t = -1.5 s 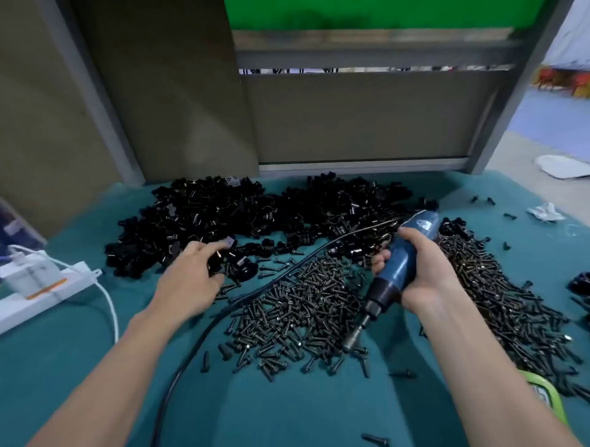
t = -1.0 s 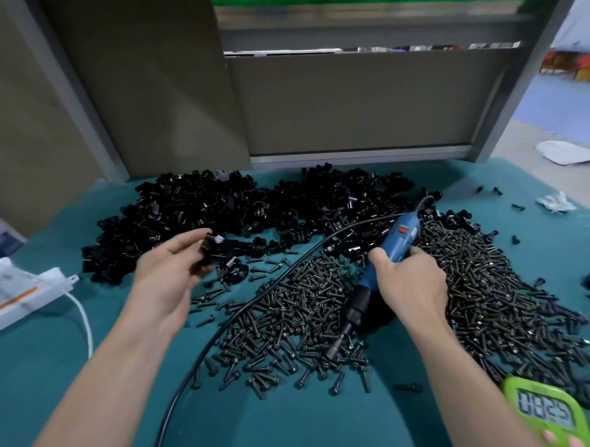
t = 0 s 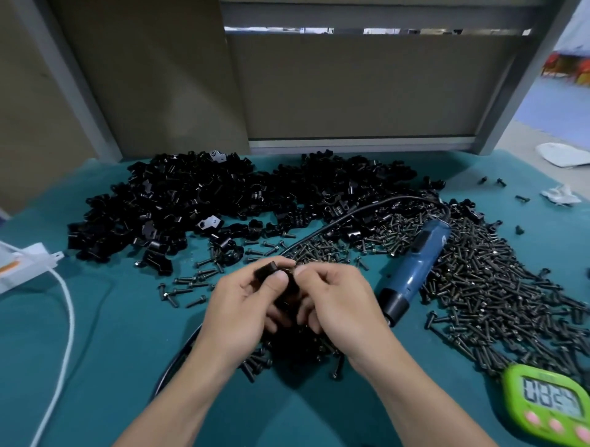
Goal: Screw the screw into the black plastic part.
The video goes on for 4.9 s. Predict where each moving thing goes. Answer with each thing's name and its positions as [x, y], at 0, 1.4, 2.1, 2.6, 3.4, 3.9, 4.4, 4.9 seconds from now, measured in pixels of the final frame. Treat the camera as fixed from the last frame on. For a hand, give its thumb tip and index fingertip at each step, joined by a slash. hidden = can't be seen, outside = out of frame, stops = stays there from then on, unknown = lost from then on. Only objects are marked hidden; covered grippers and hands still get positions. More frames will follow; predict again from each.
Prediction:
black plastic part: [278, 277] [275, 282] [276, 278] [277, 271] [274, 275] [251, 289] [265, 283] [267, 283]
left hand: [284, 269]/[296, 262] [298, 294]/[298, 291] [282, 274]/[290, 281] [260, 258]/[280, 261] [288, 273]/[294, 257] [264, 285]/[269, 270] [278, 286]/[277, 265] [281, 285]/[284, 266]
right hand: [297, 271]/[289, 290] [289, 279]/[274, 270] [283, 278]/[270, 263] [282, 282]/[281, 256] [277, 286]/[278, 251] [324, 294]/[301, 280] [300, 283]/[294, 283] [288, 288]/[280, 275]

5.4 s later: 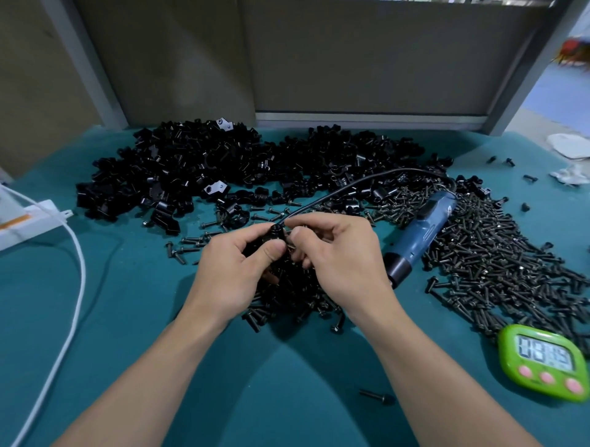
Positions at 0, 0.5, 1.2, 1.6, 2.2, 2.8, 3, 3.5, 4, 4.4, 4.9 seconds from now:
dark metal screw: [289, 240] [303, 231] [284, 236] [286, 240] stops
left hand: [284, 239]/[291, 222] [282, 243]/[283, 225] [287, 244]/[279, 219] [279, 240]/[273, 220] [291, 251]/[296, 229] [281, 253]/[274, 224] [287, 255]/[288, 230] [280, 248]/[270, 220] [284, 249]/[272, 219] stops
right hand: [293, 227]/[283, 224] [309, 229]/[296, 223] [287, 242]/[295, 234] [287, 242]/[296, 239] [284, 231]/[296, 263] [286, 236]/[286, 252] [289, 228]/[299, 265] [289, 237]/[287, 248] [290, 238]/[287, 251] [288, 235]/[289, 253] [292, 235]/[296, 261]

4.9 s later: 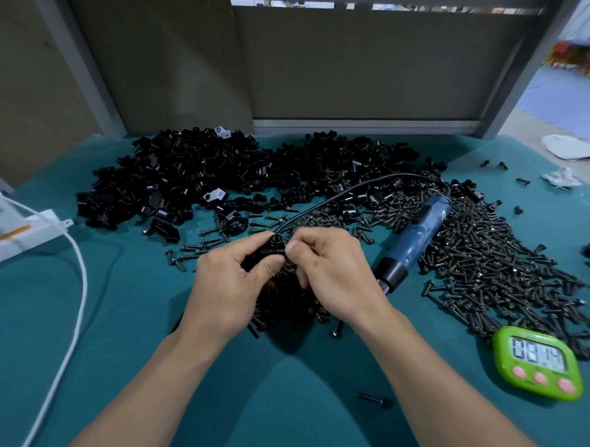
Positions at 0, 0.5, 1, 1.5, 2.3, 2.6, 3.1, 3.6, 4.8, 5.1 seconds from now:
left hand: [284, 259]/[272, 228] [279, 258]/[279, 230] [290, 261]/[280, 230] [285, 258]/[278, 229] [283, 262]/[277, 233] [284, 261]/[278, 232] [285, 259]/[277, 232] [284, 260]/[275, 231] [286, 260]/[280, 232] [289, 263]/[282, 235]
right hand: [290, 242]/[294, 267] [286, 233]/[294, 267] [293, 235]/[306, 269] [284, 244]/[292, 264] [292, 230]/[299, 267] [292, 232]/[299, 268] [291, 238]/[300, 267] [294, 236]/[301, 269] [291, 226]/[305, 268] [291, 230]/[307, 273]

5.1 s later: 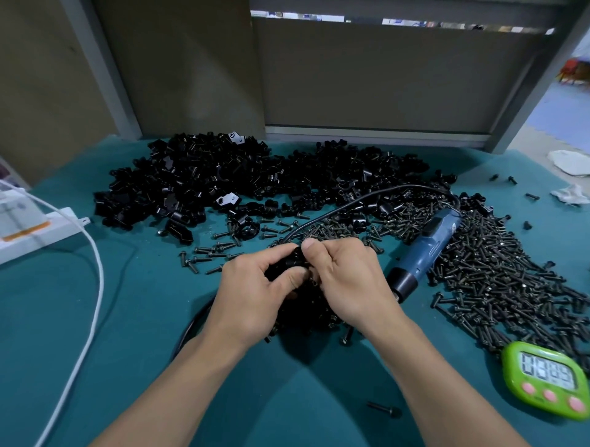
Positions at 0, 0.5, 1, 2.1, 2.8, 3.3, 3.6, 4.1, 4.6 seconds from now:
black plastic part: [289, 261] [284, 261] [288, 257] [276, 269] [277, 270] [279, 273] [274, 267] [274, 272] [272, 267]
dark metal screw: [305, 260] [302, 261] [301, 256] [292, 267] [287, 266] [285, 269] [282, 264] [281, 269] [279, 263]
left hand: [301, 270]/[295, 241] [300, 269]/[294, 242] [306, 255]/[313, 243] [302, 280]/[300, 262] [296, 285]/[302, 267] [304, 281]/[303, 265] [294, 275]/[291, 269] [295, 283]/[288, 273] [295, 270]/[286, 269]
right hand: [305, 237]/[319, 280] [307, 251]/[312, 277] [304, 246]/[315, 274] [296, 258]/[292, 266] [292, 258]/[290, 268] [288, 257]/[290, 279] [287, 259]/[289, 272] [286, 262]/[296, 284] [286, 256]/[293, 268]

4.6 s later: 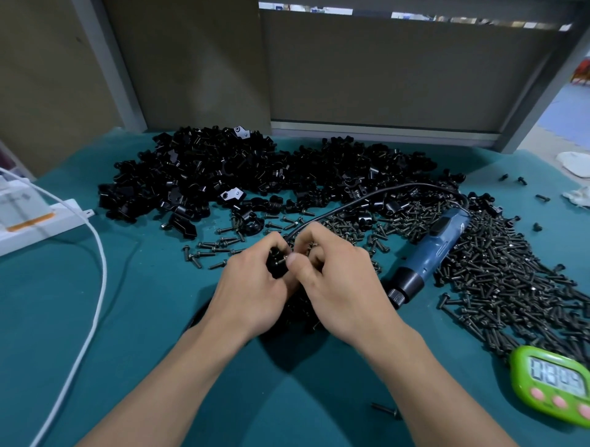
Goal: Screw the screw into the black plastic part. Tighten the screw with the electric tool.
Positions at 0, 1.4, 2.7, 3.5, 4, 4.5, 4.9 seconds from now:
blue electric screwdriver: [425, 258] [429, 258] [400, 200] [396, 200] [396, 193] stops
dark metal screw: [284, 260] [289, 272] [293, 269] [289, 267] [285, 263] [282, 262] [283, 258]
left hand: [299, 267]/[291, 266] [299, 285]/[295, 274] [298, 278]/[299, 266] [299, 272]/[297, 267] [290, 272]/[284, 271] [290, 272]/[284, 272] [297, 268]/[294, 262]
right hand: [290, 253]/[298, 265] [406, 249]/[426, 259] [383, 169]/[394, 170] [381, 167]/[397, 168] [373, 165]/[397, 157] [377, 164]/[395, 155] [382, 161]/[399, 153]

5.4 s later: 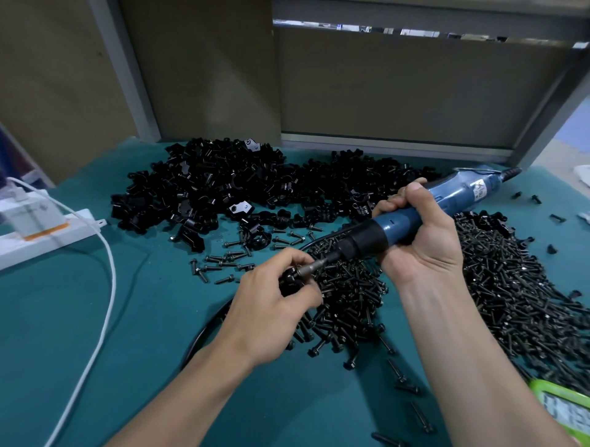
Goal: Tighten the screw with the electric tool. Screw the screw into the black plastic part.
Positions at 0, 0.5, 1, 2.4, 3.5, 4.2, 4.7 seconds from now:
blue electric screwdriver: [412, 218] [407, 218] [425, 218] [381, 258] stops
black plastic part: [291, 281] [289, 281] [301, 281] [282, 268] [299, 248] stops
dark metal screw: [298, 274] [291, 273] [310, 269] hidden hidden hidden hidden
left hand: [319, 291]/[316, 276] [312, 294]/[308, 283] [325, 300]/[317, 275] [315, 279]/[288, 253] [293, 261]/[283, 249] [295, 260]/[298, 237] [280, 248]/[287, 235]
right hand: [394, 185]/[414, 181] [393, 184]/[410, 178] [412, 182]/[428, 182] [291, 271]/[286, 252] [302, 266]/[301, 243] [299, 261]/[300, 243] [298, 258]/[300, 241]

